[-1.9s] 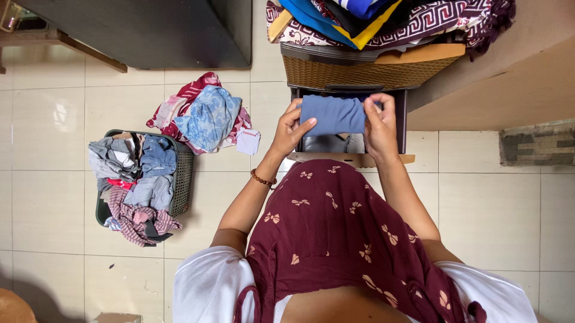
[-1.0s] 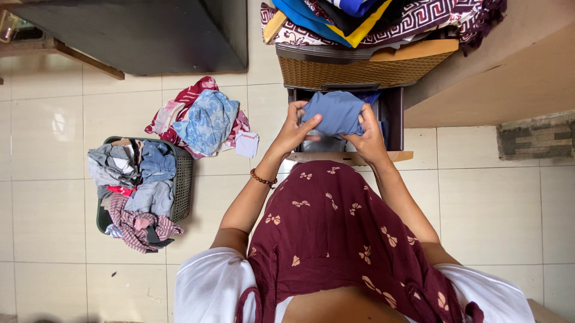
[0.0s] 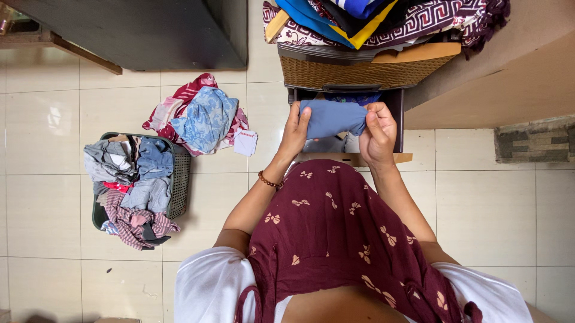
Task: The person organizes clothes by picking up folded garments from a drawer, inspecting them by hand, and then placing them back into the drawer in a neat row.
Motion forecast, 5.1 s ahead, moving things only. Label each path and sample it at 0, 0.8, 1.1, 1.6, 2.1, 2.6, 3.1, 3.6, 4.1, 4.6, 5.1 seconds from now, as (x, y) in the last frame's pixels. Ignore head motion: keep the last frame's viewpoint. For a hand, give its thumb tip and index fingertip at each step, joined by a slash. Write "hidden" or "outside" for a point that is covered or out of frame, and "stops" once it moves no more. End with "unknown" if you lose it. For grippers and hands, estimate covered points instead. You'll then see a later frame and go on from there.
plain slate-blue underwear: (333, 118) (329, 118) (331, 121) (337, 119) (337, 118) (338, 118) (340, 120) (338, 124) (338, 134) (331, 149) (334, 153)
left hand: (307, 109)/(313, 108) (316, 117)/(320, 104) (316, 119)/(323, 108) (319, 112)/(324, 102) (320, 129)/(324, 122) (328, 119)/(316, 119) (319, 122)/(315, 127) (325, 133)/(313, 127) (327, 130)/(325, 133) (320, 137)/(322, 143) (328, 142)/(332, 141)
right hand: (372, 113)/(370, 113) (354, 117)/(339, 113) (347, 117)/(337, 113) (350, 122)/(345, 113) (353, 113)/(351, 110) (343, 126)/(343, 114) (349, 127)/(348, 108) (357, 125)/(351, 122) (350, 127)/(354, 122) (344, 132)/(344, 125) (348, 133)/(349, 132)

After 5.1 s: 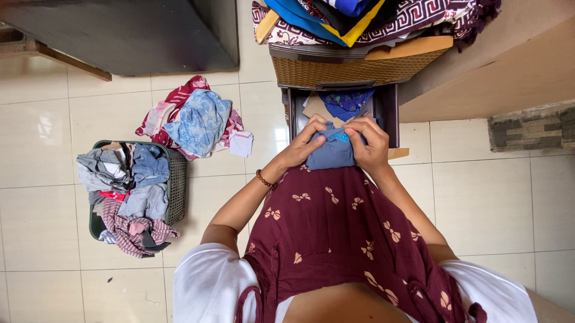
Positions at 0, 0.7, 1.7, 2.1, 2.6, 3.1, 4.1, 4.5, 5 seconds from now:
plain slate-blue underwear: (332, 148) (333, 149) (330, 151) (332, 151) (338, 140) (327, 150) (334, 157) stops
left hand: (325, 138)/(329, 137) (330, 159)/(323, 142) (324, 157)/(323, 136) (331, 155)/(341, 133) (332, 141)/(345, 120) (322, 151)/(337, 132) (323, 162)/(334, 147) (317, 159)/(323, 163) (318, 151)/(316, 159)
right hand: (345, 128)/(346, 127) (353, 137)/(351, 134) (333, 174)/(339, 171) (331, 176)/(344, 172) (315, 177)/(320, 174) (325, 159)/(314, 154) (328, 145)/(327, 137) (353, 148)/(351, 141) (355, 145)/(360, 148)

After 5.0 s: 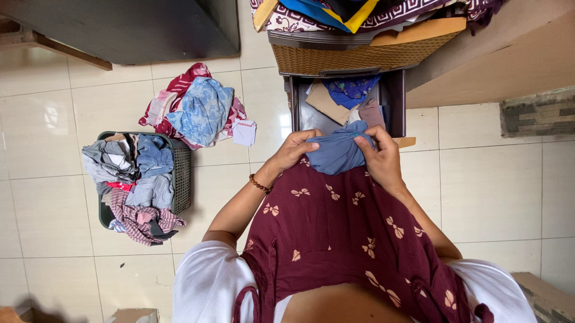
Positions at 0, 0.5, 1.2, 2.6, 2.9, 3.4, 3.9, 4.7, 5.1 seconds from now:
plain slate-blue underwear: (337, 150) (337, 155) (310, 155) (325, 171) (320, 182) (318, 164) (325, 139) (330, 113) (329, 121)
left hand: (317, 145)/(315, 152) (311, 143)/(307, 153) (287, 134)/(282, 141) (308, 158)/(288, 162) (308, 160)/(299, 148) (303, 143)/(298, 132) (332, 137)/(321, 118) (339, 104)/(329, 87) (337, 113)/(334, 92)
right hand: (355, 138)/(360, 141) (368, 134)/(363, 141) (339, 151)/(339, 147) (348, 156)/(340, 149) (364, 145)/(358, 136) (327, 154)/(317, 142) (344, 122)/(330, 117) (318, 133)/(336, 103) (321, 132)/(330, 101)

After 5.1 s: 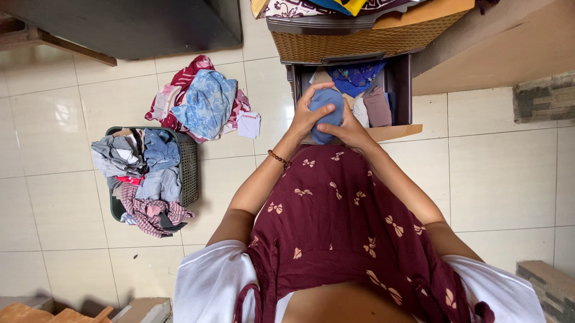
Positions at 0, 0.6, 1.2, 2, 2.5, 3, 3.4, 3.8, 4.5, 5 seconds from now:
plain slate-blue underwear: (326, 114) (318, 122) (339, 103) (335, 125) stops
royal blue patterned garment: (356, 77) (356, 77) (356, 77) (370, 65) (346, 86) (288, 96) (240, 111) (210, 157) (99, 184) (156, 172)
left hand: (334, 106)/(332, 85) (320, 106)/(316, 99) (303, 117)/(305, 114) (304, 123)/(306, 120) (301, 117)/(303, 119) (269, 120)/(272, 115) (225, 141)/(231, 131) (193, 173)/(193, 173) (109, 186)/(114, 185) (252, 123)/(256, 119)
right hand: (318, 125)/(328, 94) (313, 125)/(314, 111) (340, 110)/(345, 96) (366, 44)/(358, 55) (352, 89)/(350, 87) (301, 109)/(293, 100) (246, 123)/(237, 117) (231, 137)/(231, 137) (253, 125)/(252, 128) (272, 121)/(270, 123)

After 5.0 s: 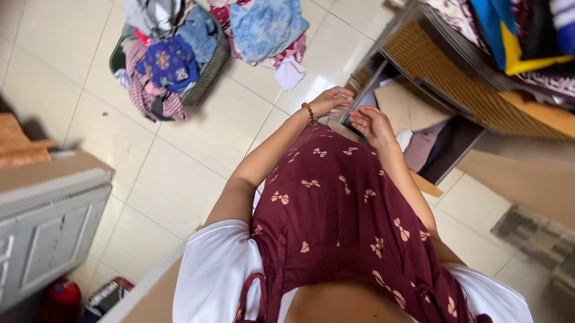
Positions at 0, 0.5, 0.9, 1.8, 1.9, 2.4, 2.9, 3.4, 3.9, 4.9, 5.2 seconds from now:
folded beige and white clothes stack: (407, 108) (407, 108) (407, 108) (433, 88) (438, 89) (431, 96) (425, 95) (435, 101) (389, 128) (354, 80) (369, 74)
left hand: (348, 99)/(350, 96) (361, 111)/(362, 111) (366, 115)/(367, 115) (364, 112)/(365, 112) (367, 111)/(367, 111) (365, 114)/(365, 114) (355, 119)/(355, 119) (364, 117)/(364, 118) (368, 96)/(383, 110) unknown
right hand: (366, 108)/(362, 109) (421, 125)/(416, 122) (434, 111)/(436, 110) (465, 83)/(457, 76) (476, 83)/(469, 78) (433, 92)/(433, 91) (437, 89)/(430, 92) (462, 98)/(451, 91) (428, 139)/(422, 134) (403, 120)/(425, 88) (384, 140)/(441, 100)

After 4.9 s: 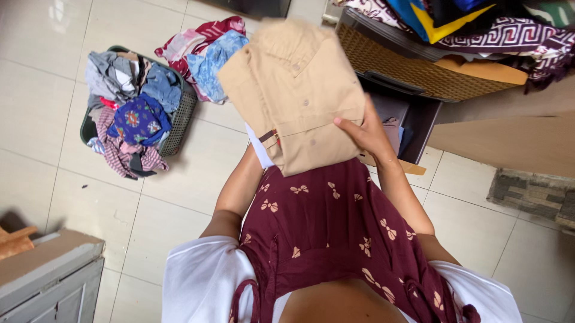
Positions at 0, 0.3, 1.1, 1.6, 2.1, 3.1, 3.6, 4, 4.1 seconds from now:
folded beige and white clothes stack: (296, 97) (298, 90) (331, 90) (336, 99) (367, 113) (362, 141) (359, 106) (342, 100) (334, 100)
right hand: (336, 121)/(348, 90) (318, 142)/(345, 96) (290, 169)/(270, 139) (400, 65)/(424, 22) (428, 142)/(452, 119) (418, 244)/(401, 232) (396, 61)/(436, 29) (398, 97)/(422, 70) (382, 116)/(397, 94)

